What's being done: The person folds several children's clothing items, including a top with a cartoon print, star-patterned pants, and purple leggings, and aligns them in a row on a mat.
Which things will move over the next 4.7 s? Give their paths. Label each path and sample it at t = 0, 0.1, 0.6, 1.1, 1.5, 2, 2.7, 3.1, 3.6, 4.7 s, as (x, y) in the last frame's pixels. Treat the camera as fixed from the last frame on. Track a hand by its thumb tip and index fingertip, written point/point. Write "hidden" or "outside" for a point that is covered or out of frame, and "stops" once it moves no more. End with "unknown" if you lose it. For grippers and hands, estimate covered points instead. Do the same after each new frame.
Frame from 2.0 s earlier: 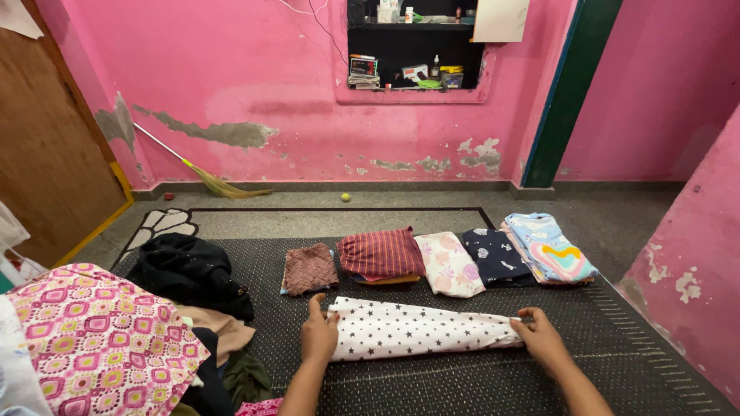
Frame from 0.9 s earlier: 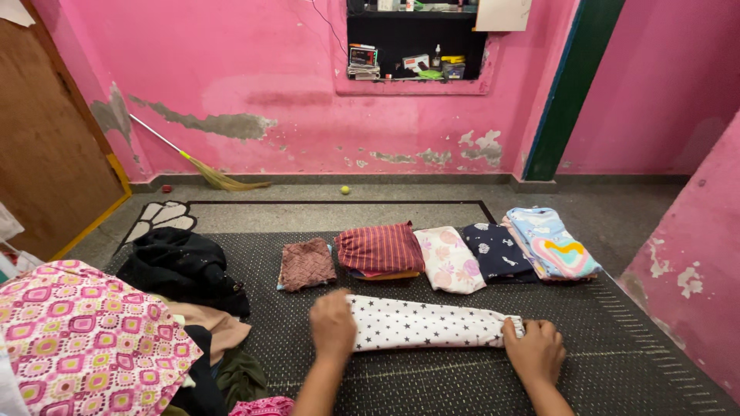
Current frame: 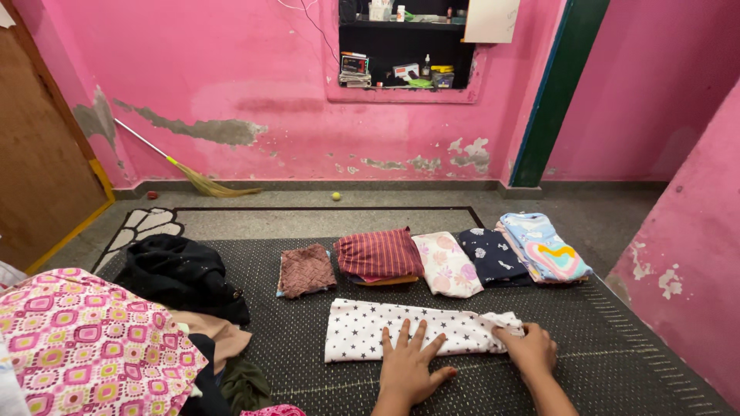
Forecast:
white star-patterned pants: (414, 328) (413, 328) (379, 328) (384, 331) (393, 329) (381, 333) (360, 327) (300, 340) (348, 342) (439, 244)
left hand: (457, 372)/(444, 336) (456, 371)/(444, 336) (436, 378)/(430, 338) (410, 368)/(406, 352) (401, 324)/(359, 317) (344, 322)/(317, 313) (333, 335)/(330, 330) (265, 330)/(316, 321) (329, 331)/(352, 325) (338, 327)/(360, 328)
right hand: (494, 331)/(525, 328) (490, 319)/(519, 316) (393, 326)/(413, 302) (420, 352)/(429, 329) (430, 355)/(446, 329) (417, 368)/(423, 329) (393, 319)/(401, 319) (340, 364)/(336, 352) (393, 360)/(379, 351) (455, 257)/(450, 252)

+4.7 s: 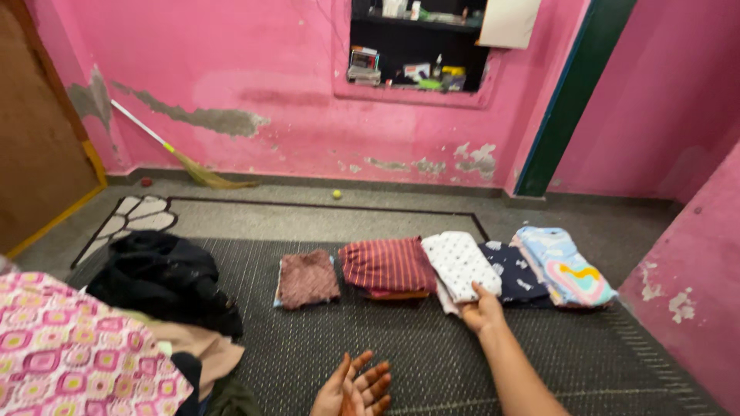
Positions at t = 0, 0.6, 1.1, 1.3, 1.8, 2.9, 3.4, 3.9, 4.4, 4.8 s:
white star-patterned pants: (460, 266) (460, 279) (470, 296) stops
light purple bunny leggings: outside outside outside outside outside outside (406, 415) (470, 278) (445, 319) (470, 352)
left hand: (343, 356)/(368, 358) (347, 359)/(373, 360) (344, 361)/(370, 360) (343, 366)/(369, 365) (356, 383)/(363, 376) (259, 397)/(263, 374) (389, 272)/(411, 264) (398, 163)/(374, 141) (335, 168)/(374, 165) (447, 200)/(394, 172)
right hand: (473, 280)/(466, 273) (465, 293)/(468, 314) (457, 312)/(478, 288) (452, 354)/(478, 328) outside/(431, 388) (410, 412)/(420, 368) (476, 380)/(481, 302) (607, 199)/(575, 167) (622, 233)/(621, 207) (647, 216)/(642, 192)

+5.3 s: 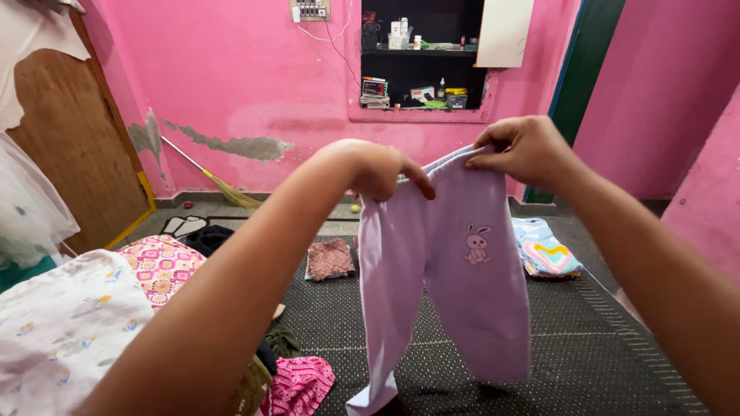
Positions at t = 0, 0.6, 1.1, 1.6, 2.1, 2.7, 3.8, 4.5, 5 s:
light purple bunny leggings: (439, 260) (421, 272) (423, 236) (453, 225) (427, 316) (444, 331) (434, 336) (434, 337) (405, 335)
left hand: (371, 189)/(427, 195) (426, 175)/(416, 177) (430, 149)/(427, 146) (450, 130)/(452, 133) (352, 294)/(351, 276) (393, 316)/(388, 298) (395, 325)/(371, 302) stops
right hand: (473, 164)/(476, 151) (433, 182)/(449, 165) (461, 243)/(466, 233) (472, 286)/(476, 281) (546, 329)/(530, 317) (397, 312)/(396, 304) (519, 324)/(542, 325) (521, 324)/(538, 323) (409, 323)/(414, 315)

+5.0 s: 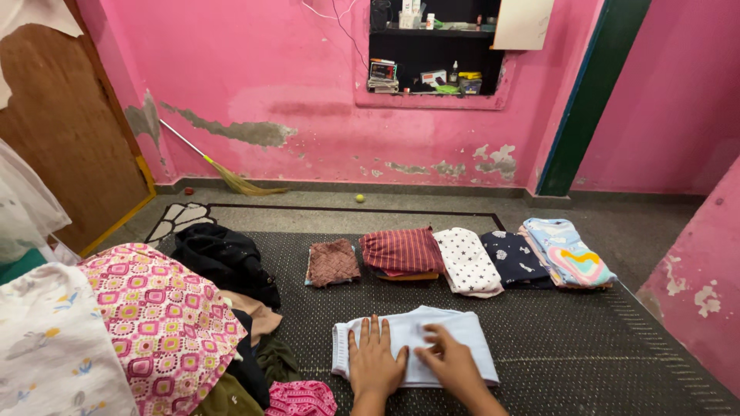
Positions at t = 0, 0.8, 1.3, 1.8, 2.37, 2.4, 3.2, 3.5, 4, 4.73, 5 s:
light purple bunny leggings: (416, 344) (418, 345) (422, 342) (413, 346) (407, 348) (407, 347) (412, 341) (402, 342) (366, 339) (372, 342) (379, 332)
left hand: (405, 348)/(381, 319) (408, 342)/(397, 329) (423, 340)/(410, 329) (400, 342)/(374, 315) (458, 324)/(449, 292) (465, 321)/(456, 289) (412, 352)/(408, 343) (390, 330)/(393, 333) (346, 332)/(331, 332) (360, 335)/(350, 327) (370, 317)/(368, 314)
right hand: (424, 343)/(429, 332) (487, 342)/(492, 340) (484, 339)/(488, 340) (477, 344)/(488, 341) (495, 337)/(499, 339) (498, 337)/(501, 338) (467, 349)/(485, 344) (428, 325)/(436, 315) (394, 346)/(405, 332) (399, 354)/(401, 354) (416, 337)/(414, 344)

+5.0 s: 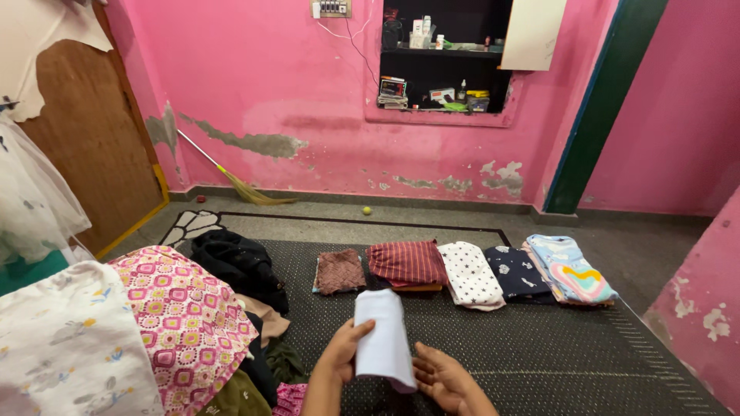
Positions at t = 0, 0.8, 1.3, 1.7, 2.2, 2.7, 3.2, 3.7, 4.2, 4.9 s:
light purple bunny leggings: (383, 339) (490, 229) (466, 244) (467, 217) (469, 251) (466, 243) (477, 268) stops
white pants with pastel print: (72, 344) (72, 344) (72, 344) (72, 344) (72, 344) (72, 344) (72, 344) (72, 344) (72, 344) (136, 321)
left hand: (374, 323)/(373, 321) (397, 324)/(412, 325) (399, 328)/(413, 329) (402, 327)/(415, 327) (402, 328)/(414, 328) (398, 329)/(412, 329) (396, 324)/(410, 324) (396, 333)/(401, 330) (238, 280)/(226, 283) (275, 242)/(278, 247)
right hand: (419, 345)/(417, 354) (510, 241)/(505, 236) (485, 257)/(486, 253) (485, 223)/(484, 212) (492, 271)/(502, 263) (442, 262)/(450, 248) (437, 323)/(446, 300) (418, 365)/(421, 344) stops

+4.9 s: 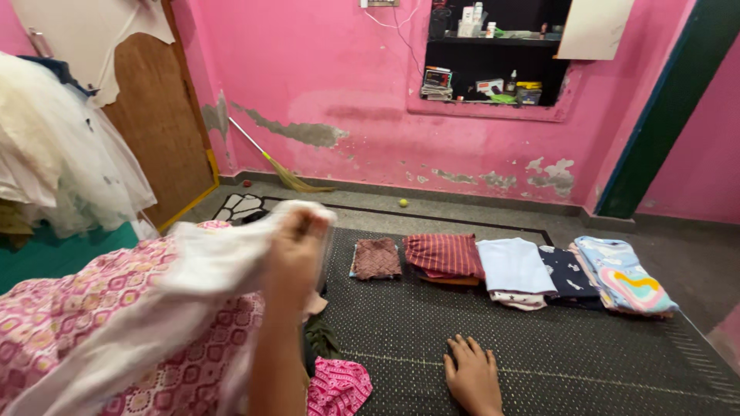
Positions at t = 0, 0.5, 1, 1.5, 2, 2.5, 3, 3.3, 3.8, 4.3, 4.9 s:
white pants with pastel print: (191, 289) (458, 361) (456, 361) (438, 328) (457, 320) (482, 243) (505, 271) (481, 290) (472, 256) (513, 243) (477, 338)
left hand: (319, 223)/(321, 228) (437, 311)/(433, 307) (450, 317)/(438, 308) (417, 256)/(419, 248) (461, 215)/(475, 214) (452, 174)/(431, 160) (440, 198)/(494, 195) (469, 190)/(470, 190) (477, 166)/(468, 161) (555, 138)/(538, 142) (394, 315)/(398, 300)
right hand: (448, 357)/(453, 340) (446, 356)/(451, 343) (468, 347)/(472, 339) (483, 344)/(483, 338) (481, 274)/(468, 249) (562, 168)/(560, 151) (553, 170)/(561, 149) (511, 194)/(534, 177) (522, 238)/(528, 229) (568, 302)/(480, 293) (565, 346)/(563, 339)

